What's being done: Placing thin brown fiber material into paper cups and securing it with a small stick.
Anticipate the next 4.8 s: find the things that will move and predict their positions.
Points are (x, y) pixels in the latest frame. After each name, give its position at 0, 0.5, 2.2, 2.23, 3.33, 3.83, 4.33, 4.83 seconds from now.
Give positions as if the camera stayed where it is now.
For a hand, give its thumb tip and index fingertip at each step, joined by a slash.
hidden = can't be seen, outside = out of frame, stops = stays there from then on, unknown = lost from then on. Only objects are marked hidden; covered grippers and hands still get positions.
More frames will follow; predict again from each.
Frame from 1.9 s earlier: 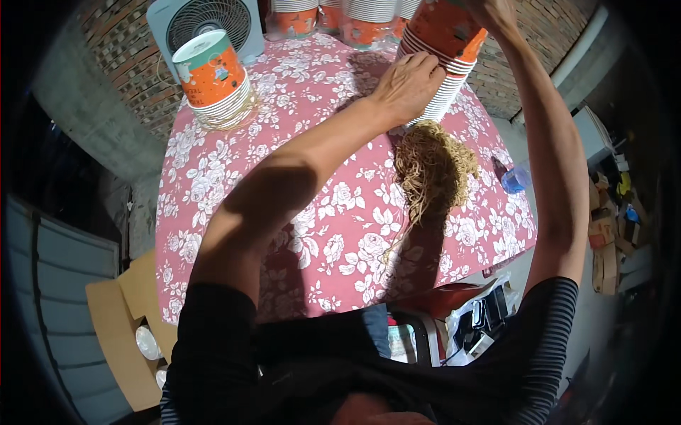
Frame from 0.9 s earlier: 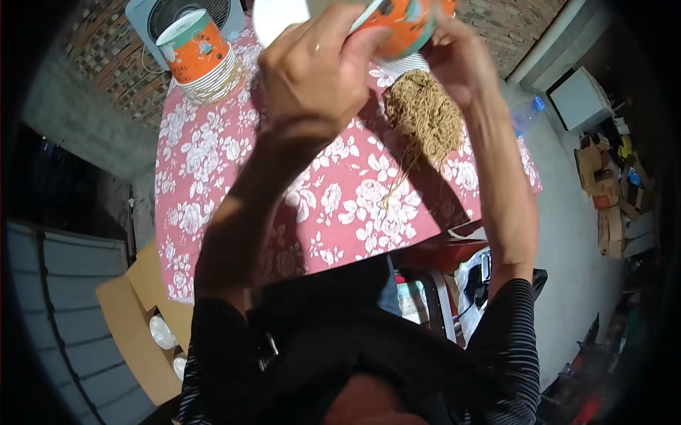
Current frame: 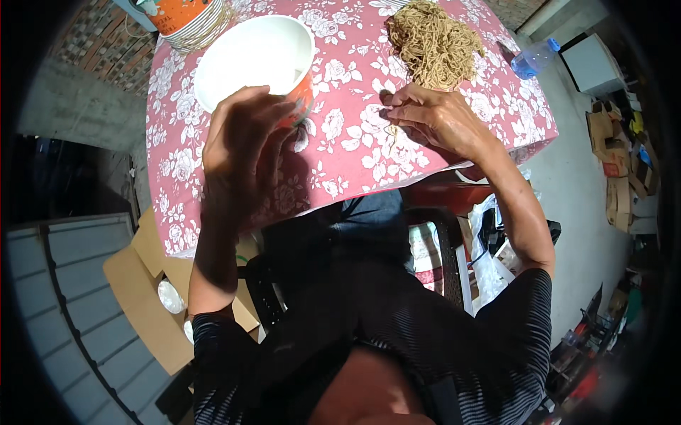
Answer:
orange paper cup with white interior: (259, 68) (257, 77) (257, 77) (257, 77) (257, 77) (251, 84) stops
strand of brown twine with stiff tips: (393, 123) (394, 126) (378, 102) (380, 103) (347, 159) (378, 112) (319, 118) (379, 103)
left hand: (284, 127)/(287, 105) (309, 155)/(313, 141) (355, 100)/(364, 101) (353, 101)/(362, 101) (286, 157)/(279, 146) (269, 123)/(265, 99) (276, 128)/(275, 95) (285, 129)/(280, 90)
right hand: (410, 119)/(395, 111) (397, 115)/(402, 113) (397, 99)/(390, 99) (400, 101)/(394, 100) (345, 171)/(343, 176) (330, 140)/(327, 135) (317, 129)/(315, 125) (310, 123)/(309, 119)

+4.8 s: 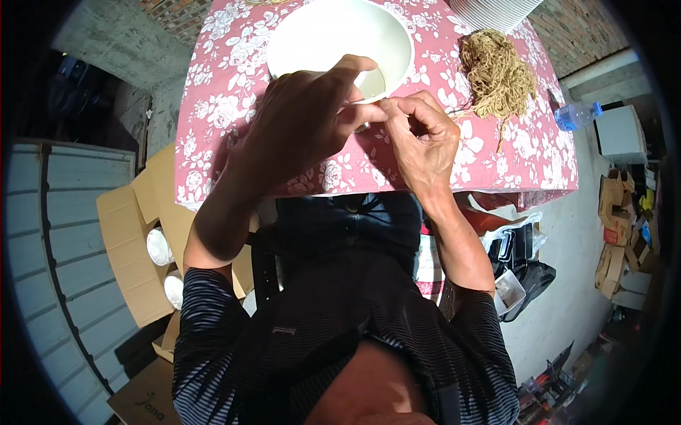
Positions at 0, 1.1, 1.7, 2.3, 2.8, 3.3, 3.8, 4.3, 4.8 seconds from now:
orange paper cup with white interior: (343, 51) (340, 65) (334, 66) (337, 67) (329, 53) (327, 58) (349, 74) (346, 66) (346, 62)
strand of brown twine with stiff tips: (451, 113) (393, 90) (376, 94) (384, 100) (454, 98) (435, 91) (415, 79) (416, 86) (421, 90)
left hand: (361, 106)/(374, 67) (364, 83)/(364, 83) (353, 82)/(362, 81) (365, 92)/(359, 96) (410, 83)/(406, 88) (418, 90)/(413, 90) (410, 97)/(402, 102) (415, 84)/(408, 86) (415, 104)/(425, 84)
right hand: (386, 108)/(384, 105) (405, 88)/(397, 70) (395, 98)/(381, 83) (393, 101)/(381, 84) (392, 96)/(401, 71) (453, 88)/(452, 88) (428, 57)/(424, 56) (418, 101)/(422, 89) (427, 107)/(427, 112)

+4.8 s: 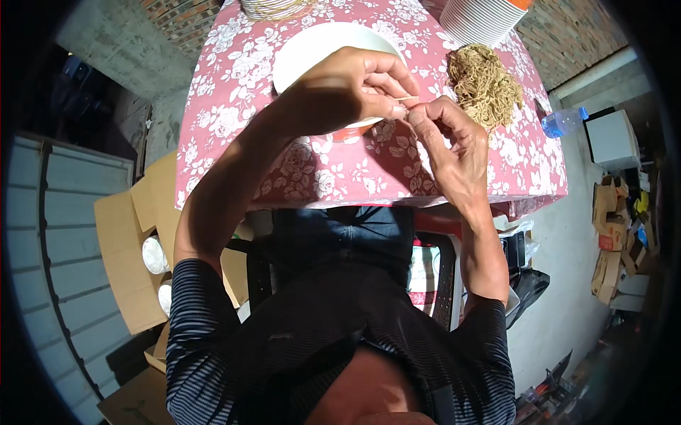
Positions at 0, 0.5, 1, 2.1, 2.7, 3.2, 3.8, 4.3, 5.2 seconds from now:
orange paper cup with white interior: (338, 76) (338, 75) (329, 75) (329, 76) (334, 78) (351, 73) (351, 73) (351, 73) (359, 73)
strand of brown twine with stiff tips: (406, 101) (414, 102) (402, 102) (413, 105) (408, 103) (421, 115) (439, 121) (450, 127) (445, 136)
left hand: (401, 113)/(411, 96) (406, 100)/(405, 98) (395, 96)/(391, 91) (406, 96)/(403, 76) (392, 85)/(395, 68) (410, 121)/(408, 108) (417, 124)/(423, 103) (431, 130)/(433, 119) (285, 80)/(297, 77)
right hand: (413, 116)/(413, 122) (415, 108)/(412, 98) (406, 109)/(401, 107) (414, 112)/(427, 91) (421, 114)/(425, 115) (429, 116)/(427, 116) (455, 126)/(448, 131) (459, 127)/(452, 129) (562, 194)/(559, 202)

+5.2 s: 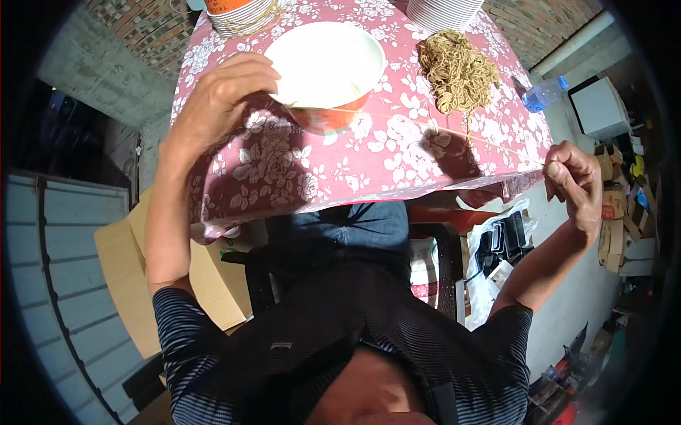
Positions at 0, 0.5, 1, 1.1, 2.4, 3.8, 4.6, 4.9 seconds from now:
orange paper cup with white interior: (325, 74) (331, 87) (374, 82) (377, 88) (335, 93) (321, 80) (319, 83) (317, 85)
strand of brown twine with stiff tips: (420, 123) (442, 131) (422, 113) (427, 105) (368, 100) (343, 53) stops
left hand: (258, 91)/(268, 87) (343, 83)/(356, 67) (347, 116)/(347, 122) (342, 96)/(347, 95) (322, 84)/(325, 81) (331, 115)/(362, 72) (344, 114)/(359, 92) (359, 107)/(357, 103)
right hand: (548, 163)/(547, 173) (581, 142)/(571, 132) (541, 91)/(528, 73) (524, 56)/(512, 49) (374, 108)/(371, 116) (366, 106)/(364, 119) (368, 110)/(368, 120) (370, 113)/(371, 124)

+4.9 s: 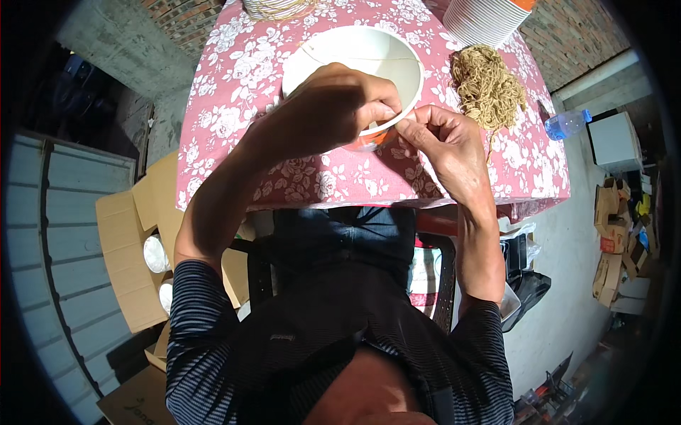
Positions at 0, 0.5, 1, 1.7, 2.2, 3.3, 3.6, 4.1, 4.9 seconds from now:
orange paper cup with white interior: (354, 85) (357, 86) (346, 94) (358, 93) (358, 99) (361, 105) (363, 106) (356, 104) (369, 82)
strand of brown twine with stiff tips: (385, 60) (404, 76) (394, 112) (410, 113) (412, 78) (415, 84) (412, 98) (407, 109) (386, 63)
left hand: (392, 113)/(389, 108) (361, 86)/(357, 98) (387, 98)/(383, 104) (399, 130)/(395, 117) (388, 117)/(378, 124) (403, 112)/(400, 118) (403, 112)/(396, 119) (397, 123)/(400, 108) (384, 111)/(388, 95)
right hand: (401, 121)/(400, 132) (425, 119)/(429, 88) (387, 133)/(385, 128) (421, 110)/(415, 102) (437, 126)/(436, 103) (428, 95)/(423, 94) (418, 129)/(417, 116) (413, 125)/(412, 122) (391, 136)/(390, 128)

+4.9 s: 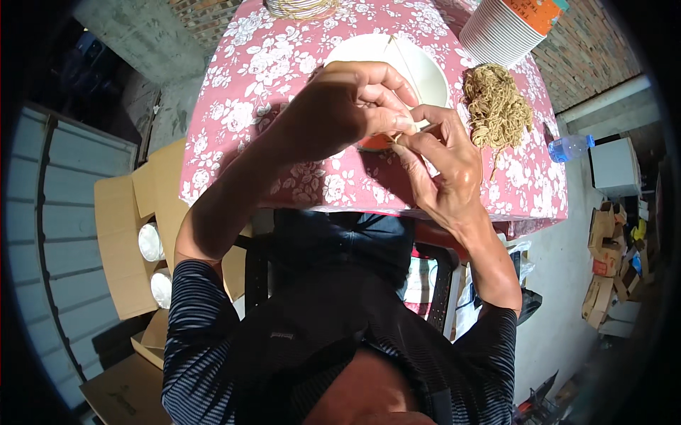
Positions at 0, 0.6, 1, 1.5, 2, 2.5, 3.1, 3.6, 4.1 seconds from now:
strand of brown twine with stiff tips: (409, 76) (426, 89) (425, 87) (426, 87) (430, 92) (422, 128) (435, 96) (440, 99) (450, 96)
left hand: (403, 123)/(407, 107) (407, 136)/(412, 117) (407, 125)/(405, 111) (404, 122)/(400, 109) (405, 125)/(407, 118) (405, 129)/(401, 123) (419, 131)/(414, 127) (412, 130)/(410, 123) (399, 144)/(407, 139)
right hand: (405, 147)/(405, 140) (426, 134)/(421, 133) (411, 135)/(412, 129) (415, 137)/(419, 132) (423, 134)/(431, 134) (425, 132)/(434, 129) (423, 144)/(435, 141) (435, 143)/(441, 144) (446, 131)/(453, 129)

